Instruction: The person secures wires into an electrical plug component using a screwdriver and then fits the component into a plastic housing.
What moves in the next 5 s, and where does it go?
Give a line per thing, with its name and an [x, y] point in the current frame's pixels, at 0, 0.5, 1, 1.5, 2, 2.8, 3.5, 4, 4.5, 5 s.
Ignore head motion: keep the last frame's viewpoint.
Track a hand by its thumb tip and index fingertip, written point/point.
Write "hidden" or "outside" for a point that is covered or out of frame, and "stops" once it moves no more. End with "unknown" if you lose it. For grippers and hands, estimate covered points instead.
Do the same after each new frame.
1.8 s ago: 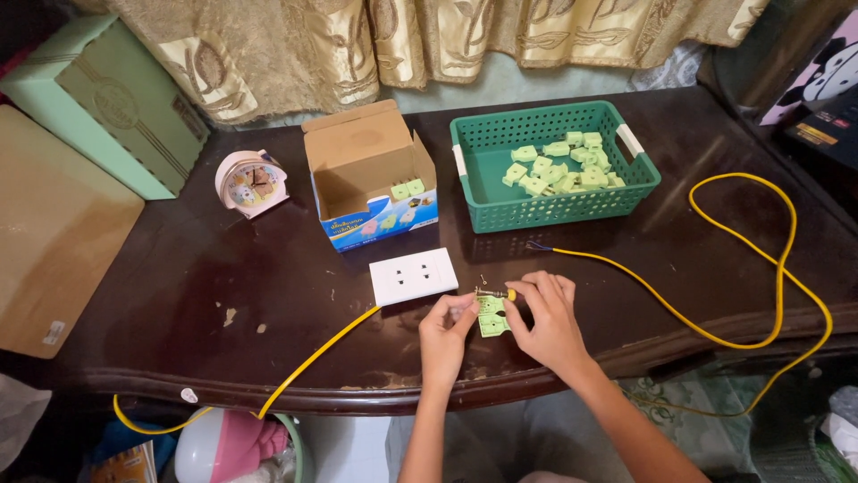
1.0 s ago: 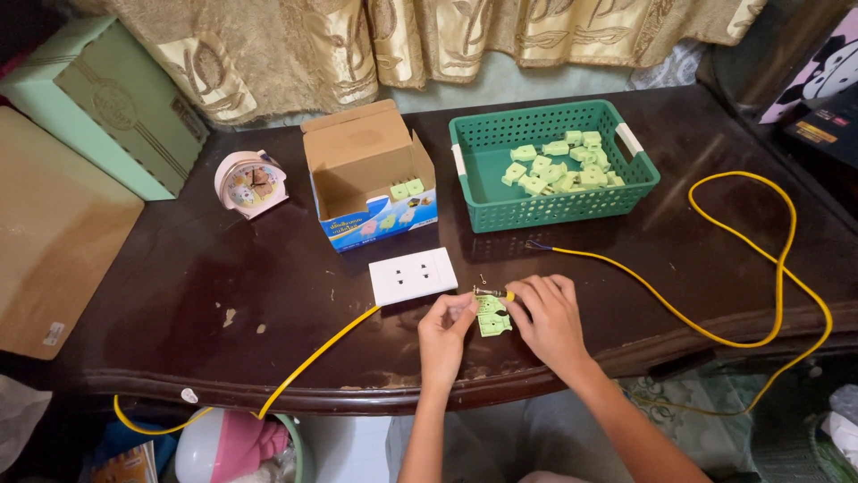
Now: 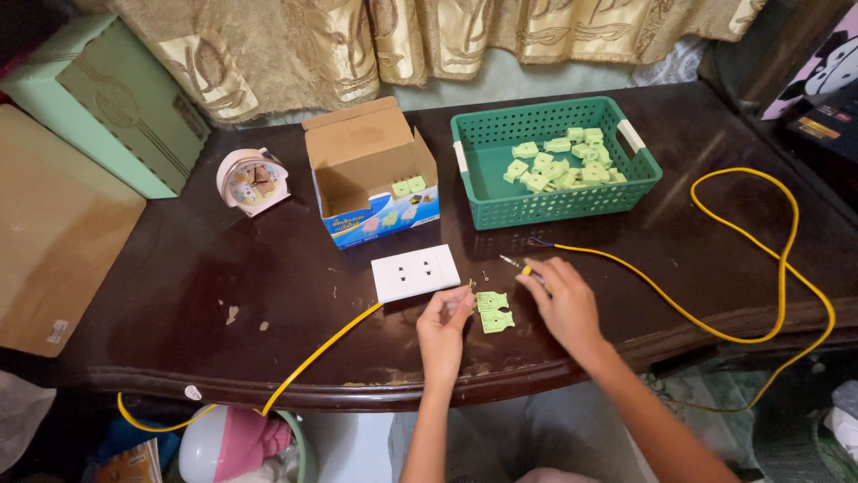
maroon and yellow screwdriver: [531, 272] [551, 254] [563, 256] stops
left hand: [470, 299]/[467, 286] [470, 297]/[467, 286] [465, 298]/[464, 285] [463, 299]/[466, 295] [469, 301]/[466, 287] [469, 294]/[465, 285] [466, 300]/[466, 277] [465, 309]/[454, 308] [456, 300]/[450, 306] [469, 304]/[466, 289]
right hand: [520, 278]/[526, 265] [546, 260]/[553, 242] [596, 238]/[594, 241] [611, 243]/[613, 246] [556, 266]/[551, 265] [535, 282]/[534, 279] [537, 285]/[536, 282] [536, 285]/[534, 285] [537, 289]/[532, 289] [536, 295]/[530, 296]

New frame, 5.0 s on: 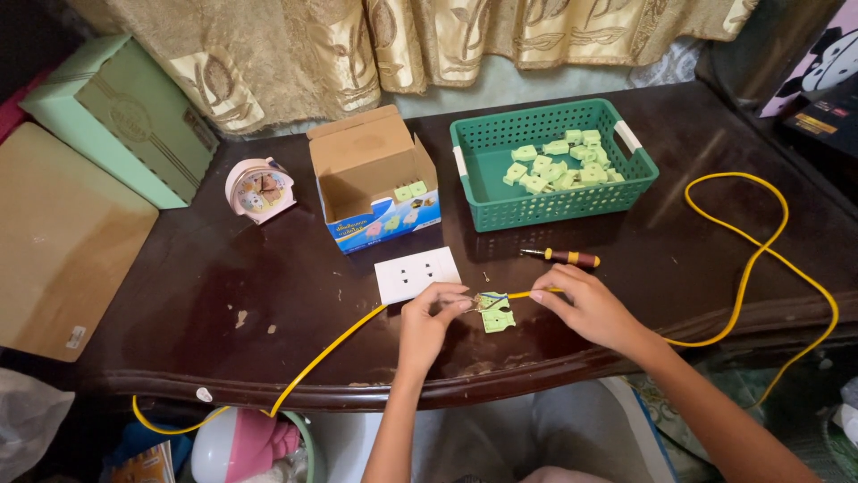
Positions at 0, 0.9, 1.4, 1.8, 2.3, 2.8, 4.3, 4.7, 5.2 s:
light green plug body: [493, 303] [493, 303] [494, 300] [494, 298] [493, 299] [493, 299] [491, 306] [503, 289] [512, 280]
light green plug cover half: [497, 321] [497, 321] [497, 321] [497, 321] [496, 322] [499, 314] [491, 303] hidden hidden
left hand: [471, 304]/[468, 290] [470, 296]/[477, 295] [469, 298]/[474, 307] [471, 298]/[478, 300] [493, 329]/[488, 321] [500, 327]/[492, 313] [486, 309]/[485, 302] [484, 298]/[473, 274] [491, 302]/[482, 291]
right hand: [536, 294]/[531, 296] [538, 294]/[538, 299] [539, 295]/[540, 298] [539, 295]/[539, 298] [534, 295]/[537, 298] [536, 297]/[537, 301] [493, 312]/[490, 301] [507, 299]/[502, 285] [516, 291]/[517, 277]

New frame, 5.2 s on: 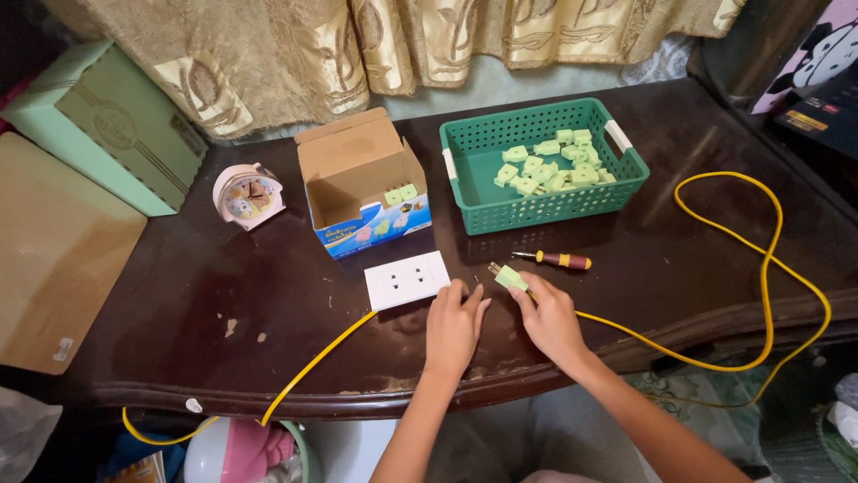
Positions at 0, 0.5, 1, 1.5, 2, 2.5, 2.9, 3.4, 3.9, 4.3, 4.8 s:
yellow electrical cable: [768, 255] [764, 251] [761, 251] [757, 254] stops
light green plug body: [511, 279] [496, 284] [485, 285] [481, 275] [463, 266] [448, 280] [450, 278] [448, 278] [448, 280] [452, 281] [456, 282]
left hand: [490, 301]/[480, 290] [491, 296]/[486, 304] [484, 292]/[475, 288] [489, 306]/[487, 280] [475, 279]/[465, 266] [455, 291]/[451, 281] [456, 289]/[453, 279] [455, 290]/[452, 280] [452, 288]/[453, 279] [452, 288]/[457, 282] [453, 290]/[461, 283]
right hand: [515, 290]/[515, 275] [503, 295]/[496, 288] [493, 296]/[481, 293] [491, 285]/[479, 281] [475, 306]/[465, 266] [475, 285]/[480, 276] [477, 283]/[483, 282] [475, 286]/[479, 282] [461, 275]/[460, 274] [457, 279]/[455, 277] [459, 282]/[459, 280]

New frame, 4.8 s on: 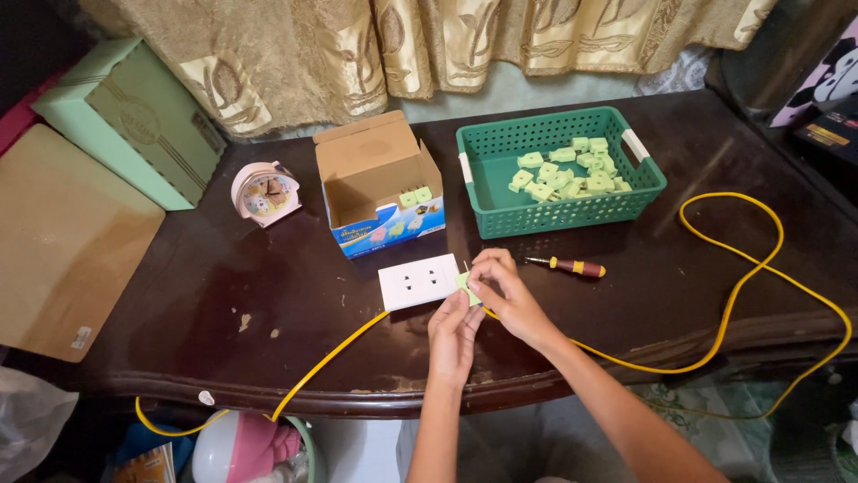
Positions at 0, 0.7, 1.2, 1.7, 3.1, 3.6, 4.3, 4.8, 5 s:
maroon and yellow screwdriver: [568, 266] [568, 266] [568, 266] [557, 266] [501, 297] stops
right hand: [471, 284]/[470, 282] [470, 287]/[477, 279] [476, 282]/[482, 271] [558, 275]/[562, 266] [490, 312]/[501, 301] [484, 304]/[492, 277] [494, 281]/[504, 294] [497, 309]/[510, 297] [500, 290]/[515, 302]

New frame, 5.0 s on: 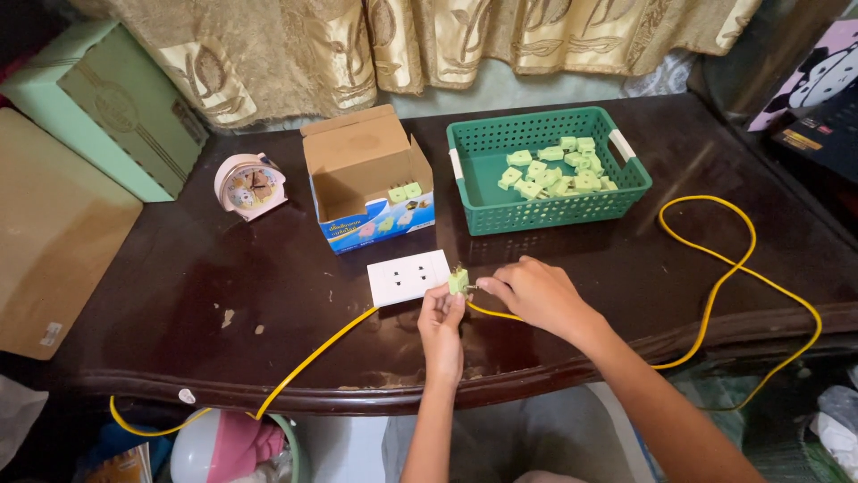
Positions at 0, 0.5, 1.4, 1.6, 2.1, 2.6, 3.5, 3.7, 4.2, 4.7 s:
maroon and yellow screwdriver: [491, 288] [495, 292] [491, 291] [496, 292] [495, 294] [493, 297] [491, 302] [493, 308] stops
right hand: [486, 288]/[501, 299] [483, 309]/[497, 296] [489, 297]/[498, 298] [490, 284]/[495, 291] [490, 300]/[496, 296] [483, 285]/[494, 297] [484, 305]/[499, 309] [491, 289]/[490, 322] [482, 305]/[492, 311] [476, 317]/[493, 313]

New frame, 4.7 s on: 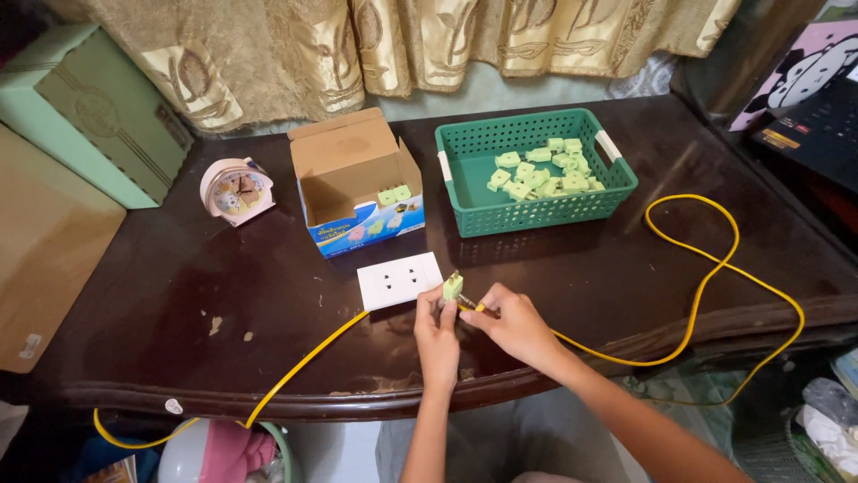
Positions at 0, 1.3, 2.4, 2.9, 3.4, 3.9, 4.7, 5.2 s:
maroon and yellow screwdriver: [481, 309] [528, 260] [544, 272] stops
light green plug body: [452, 287] [442, 286] [434, 265] [416, 269] [417, 274] stops
left hand: [451, 302]/[451, 289] [436, 298]/[436, 284] [431, 305]/[363, 274] [433, 304]/[364, 275] [429, 306]/[362, 278] [424, 307]/[364, 280] [424, 311]/[364, 282] [419, 305]/[365, 279]
right hand: [468, 317]/[484, 313] [511, 263]/[522, 257] [436, 272]/[435, 259] [412, 283]/[414, 269] [412, 285]/[417, 269] [414, 294]/[421, 271] stops

